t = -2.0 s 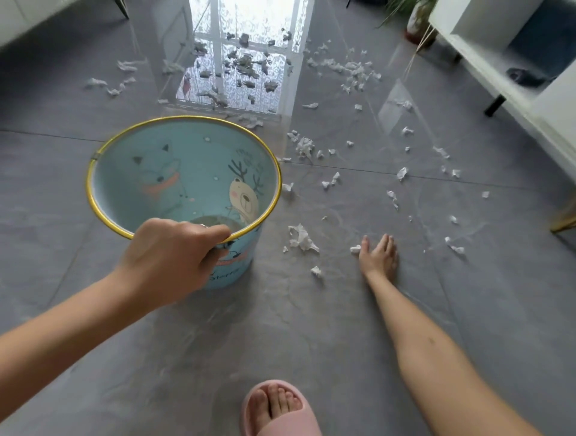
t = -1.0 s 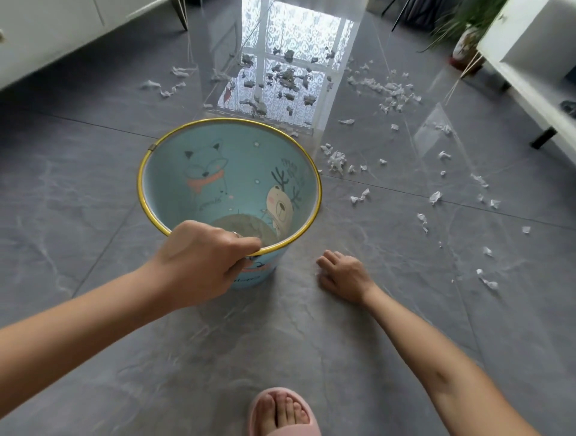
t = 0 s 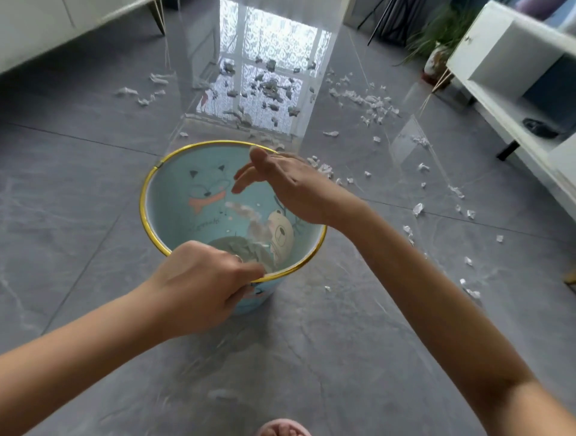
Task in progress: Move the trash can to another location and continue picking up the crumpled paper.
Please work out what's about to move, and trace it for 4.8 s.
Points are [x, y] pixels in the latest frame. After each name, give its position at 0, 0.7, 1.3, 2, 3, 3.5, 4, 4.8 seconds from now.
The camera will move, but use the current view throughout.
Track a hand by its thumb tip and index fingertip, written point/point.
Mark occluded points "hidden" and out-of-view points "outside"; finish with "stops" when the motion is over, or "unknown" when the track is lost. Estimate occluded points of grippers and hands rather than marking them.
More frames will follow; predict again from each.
blue trash can with gold rim: [234, 220] [236, 219] [231, 216] [236, 224] [433, 224] [427, 212] [428, 208] [431, 205]
bunch of crumpled white paper: [471, 290] [471, 290] [471, 290] [471, 290] [471, 290] [471, 290] [428, 250] [414, 231]
left hand: [245, 284]/[242, 285] [243, 284]/[237, 286] [225, 300]/[227, 291] [243, 289]/[223, 284] [453, 238]/[452, 233] [462, 252]/[445, 243] [466, 249]/[445, 250] [466, 250]/[441, 246]
right hand: [253, 147]/[234, 192] [325, 284]/[332, 286] [313, 182]/[314, 200] [270, 194]/[287, 218] [488, 198]/[484, 193] [448, 303]/[487, 296] [430, 246]/[439, 235] [409, 237]/[405, 228]

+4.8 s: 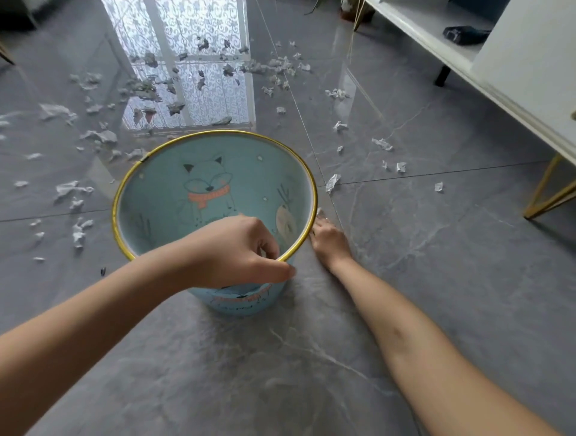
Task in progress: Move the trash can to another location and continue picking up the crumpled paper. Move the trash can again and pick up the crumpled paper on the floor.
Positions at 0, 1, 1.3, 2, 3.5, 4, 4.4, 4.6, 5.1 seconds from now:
blue trash can with gold rim: [220, 218] [215, 227] [215, 227] [214, 219] [168, 196] outside outside outside outside
left hand: [290, 269]/[258, 272] [299, 261]/[247, 269] [299, 263]/[247, 269] [298, 265]/[242, 260] [34, 202]/[21, 141] outside outside outside outside
right hand: [309, 227]/[308, 215] [250, 133]/[240, 126] [346, 235]/[348, 242] [350, 238]/[353, 246] [241, 161]/[226, 169] outside [106, 274]/[126, 221] [107, 274]/[124, 227] [89, 268]/[86, 220]

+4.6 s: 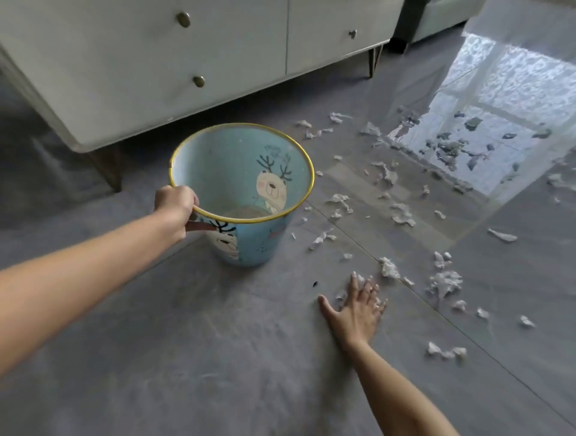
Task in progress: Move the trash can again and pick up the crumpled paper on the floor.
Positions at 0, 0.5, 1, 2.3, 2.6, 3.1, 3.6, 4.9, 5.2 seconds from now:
left hand: [191, 206]/[194, 198] [179, 202]/[184, 194] [175, 193]/[179, 186] [175, 189]/[151, 164] [214, 160]/[221, 127] [244, 130]/[244, 118] [239, 128]/[241, 120] stops
right hand: [320, 297]/[355, 272] [320, 292]/[338, 244] [300, 247]/[310, 242] [242, 142]/[241, 149] [339, 188]/[343, 186] [329, 196]/[341, 186] [285, 230]/[293, 211] [277, 113]/[265, 124] [304, 212]/[308, 219]

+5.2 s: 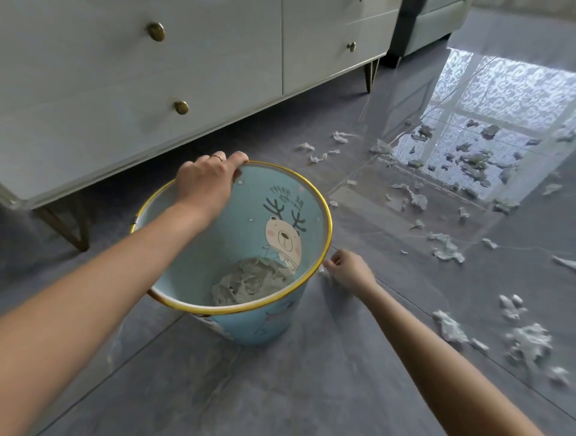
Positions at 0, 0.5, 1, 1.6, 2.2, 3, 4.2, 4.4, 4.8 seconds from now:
blue trash can with gold rim: [236, 247] [240, 246] [243, 262] [341, 294] [362, 288] [366, 289] stops
bunch of crumpled white paper: [529, 342] [529, 342] [529, 342] [529, 342] [529, 342] outside hidden hidden hidden
bunch of crumpled white paper: [512, 307] [512, 307] [512, 307] [512, 307] [512, 307] [512, 307] [512, 307] [512, 303] [502, 323]
left hand: [237, 163]/[239, 153] [236, 163]/[239, 154] [227, 172]/[238, 161] [359, 199]/[363, 190] [386, 198]/[389, 191] [389, 201]/[391, 194] [386, 202]/[388, 197] stops
right hand: [327, 260]/[332, 268] [346, 248]/[342, 260] [298, 207]/[301, 213] outside/[575, 292] [531, 364]/[575, 345] outside [532, 330]/[568, 325] [510, 305]/[533, 299] [442, 333]/[451, 311]

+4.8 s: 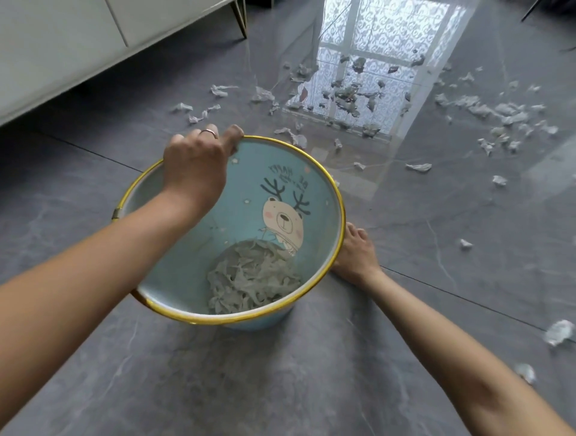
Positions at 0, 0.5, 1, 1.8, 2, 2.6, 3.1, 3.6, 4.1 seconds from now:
blue trash can with gold rim: [232, 232] [232, 231] [234, 236] [280, 261] [331, 285] [461, 291] [501, 290] [501, 287] [503, 286]
bunch of crumpled white paper: [370, 227] [360, 253] [301, 167] hidden hidden hidden hidden hidden hidden
bunch of crumpled white paper: hidden hidden hidden outside outside outside outside outside [530, 367]
left hand: [225, 141]/[224, 136] [226, 141]/[227, 135] [230, 146]/[231, 142] [282, 163]/[286, 164] [342, 188]/[345, 185] [502, 203]/[505, 204] [540, 200]/[551, 198] [543, 199]/[553, 197] [550, 198]/[557, 194]
right hand: [318, 250]/[329, 230] [359, 241]/[370, 250] [306, 114]/[313, 185] [413, 349]/[415, 335] [481, 379]/[487, 371] outside outside outside [543, 373]/[536, 370]

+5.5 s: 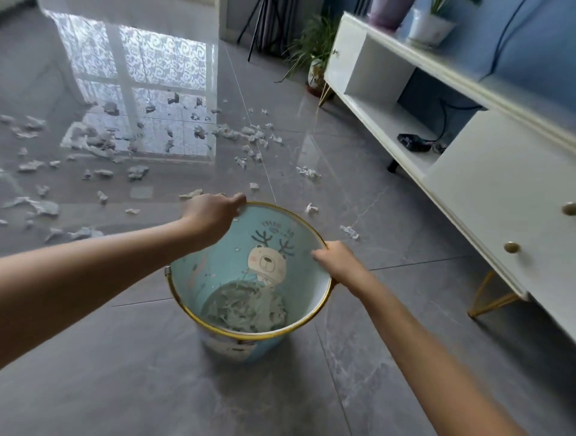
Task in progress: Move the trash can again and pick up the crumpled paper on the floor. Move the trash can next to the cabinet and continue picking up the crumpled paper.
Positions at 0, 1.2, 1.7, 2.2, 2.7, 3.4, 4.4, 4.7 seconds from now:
blue trash can with gold rim: [249, 277] outside outside outside outside outside outside outside
left hand: [231, 205]/[237, 198] outside outside outside outside outside outside outside
right hand: [314, 256]/[308, 263] [33, 190]/[29, 193] outside outside outside outside outside outside

